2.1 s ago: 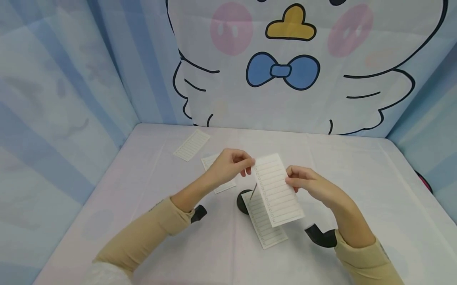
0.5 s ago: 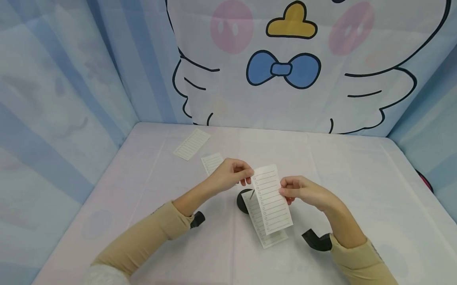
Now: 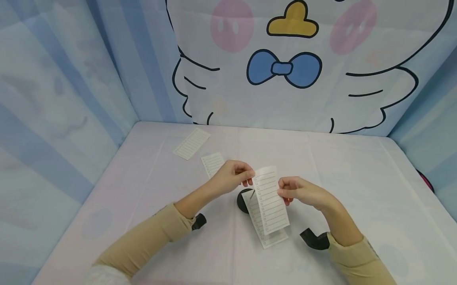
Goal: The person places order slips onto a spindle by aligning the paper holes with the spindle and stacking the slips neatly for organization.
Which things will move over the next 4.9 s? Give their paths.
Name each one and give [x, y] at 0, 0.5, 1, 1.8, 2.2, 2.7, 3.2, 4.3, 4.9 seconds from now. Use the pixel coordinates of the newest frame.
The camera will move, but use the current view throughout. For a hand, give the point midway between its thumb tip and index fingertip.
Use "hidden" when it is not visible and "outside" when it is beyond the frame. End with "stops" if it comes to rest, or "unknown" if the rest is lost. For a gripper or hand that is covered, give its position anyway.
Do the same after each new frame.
white lined order slip: [270, 200] [270, 205] [266, 213] stops
left hand: [256, 176] [252, 182] [247, 192] [245, 195] [245, 195] [245, 193] [221, 172] [219, 172] [218, 169]
right hand: [279, 194] [278, 197] [275, 206] stops

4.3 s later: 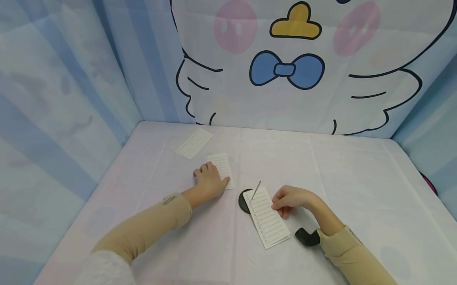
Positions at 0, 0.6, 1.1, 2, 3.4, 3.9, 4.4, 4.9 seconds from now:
white lined order slip: [222, 170] [222, 170] [223, 169] [222, 169] [225, 172] [227, 167] [228, 160] [233, 156]
left hand: [221, 172] [220, 169] [221, 173] [224, 168] [221, 163] [221, 161] [221, 154] [227, 150]

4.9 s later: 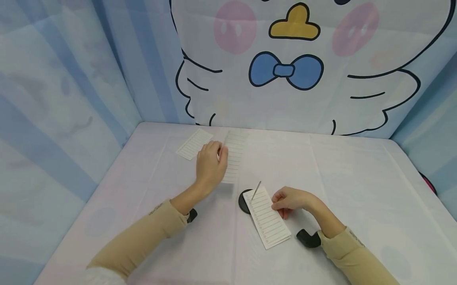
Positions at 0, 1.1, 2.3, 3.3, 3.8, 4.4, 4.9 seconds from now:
white lined order slip: [233, 157] [258, 155] [272, 185] [277, 202] [278, 201] [276, 201] [274, 205]
left hand: [227, 150] [249, 149] [251, 162] [258, 176] [258, 175] [259, 176] [255, 181]
right hand: [275, 209] [275, 165] [286, 188] [291, 205] [291, 206] [287, 206] [286, 209]

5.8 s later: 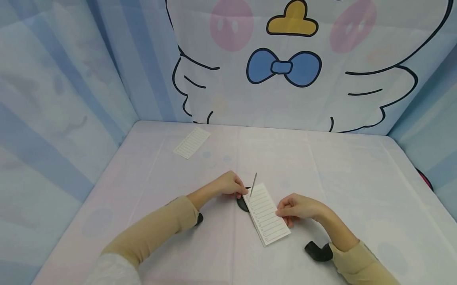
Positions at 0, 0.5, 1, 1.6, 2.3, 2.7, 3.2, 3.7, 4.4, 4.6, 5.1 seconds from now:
left hand: [248, 193] [247, 193] [247, 194] [229, 167] [189, 138] [190, 139] stops

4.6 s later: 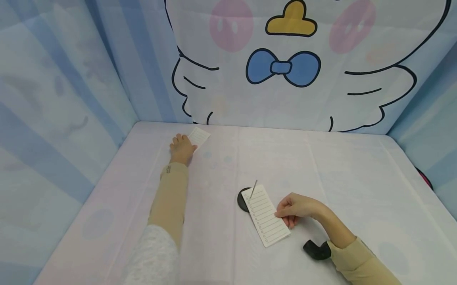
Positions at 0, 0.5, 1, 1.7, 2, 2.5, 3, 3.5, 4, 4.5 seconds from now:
white lined order slip: [197, 139] [197, 140] [197, 140] [198, 138] [199, 137] [200, 134] [205, 132] [227, 135] [242, 134] [255, 138]
left hand: [192, 142] [192, 142] [194, 139] [194, 137] [193, 133] [194, 130] [201, 125] [220, 128] [232, 129] [242, 131]

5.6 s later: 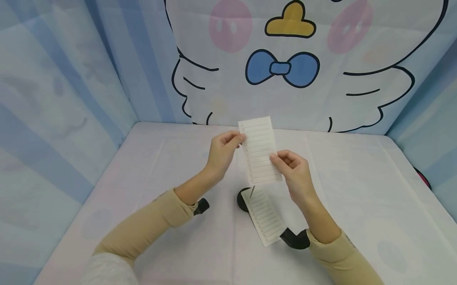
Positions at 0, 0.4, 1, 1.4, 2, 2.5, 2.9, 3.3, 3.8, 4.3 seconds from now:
white lined order slip: [260, 150] [264, 162] [269, 180] [273, 192] [273, 198] stops
left hand: [247, 136] [249, 138] [251, 159] [253, 170] [253, 174] [253, 176] stops
right hand: [271, 157] [275, 166] [281, 183] [285, 195] [285, 203] [287, 205] [287, 204] [288, 204] [285, 204] [284, 205]

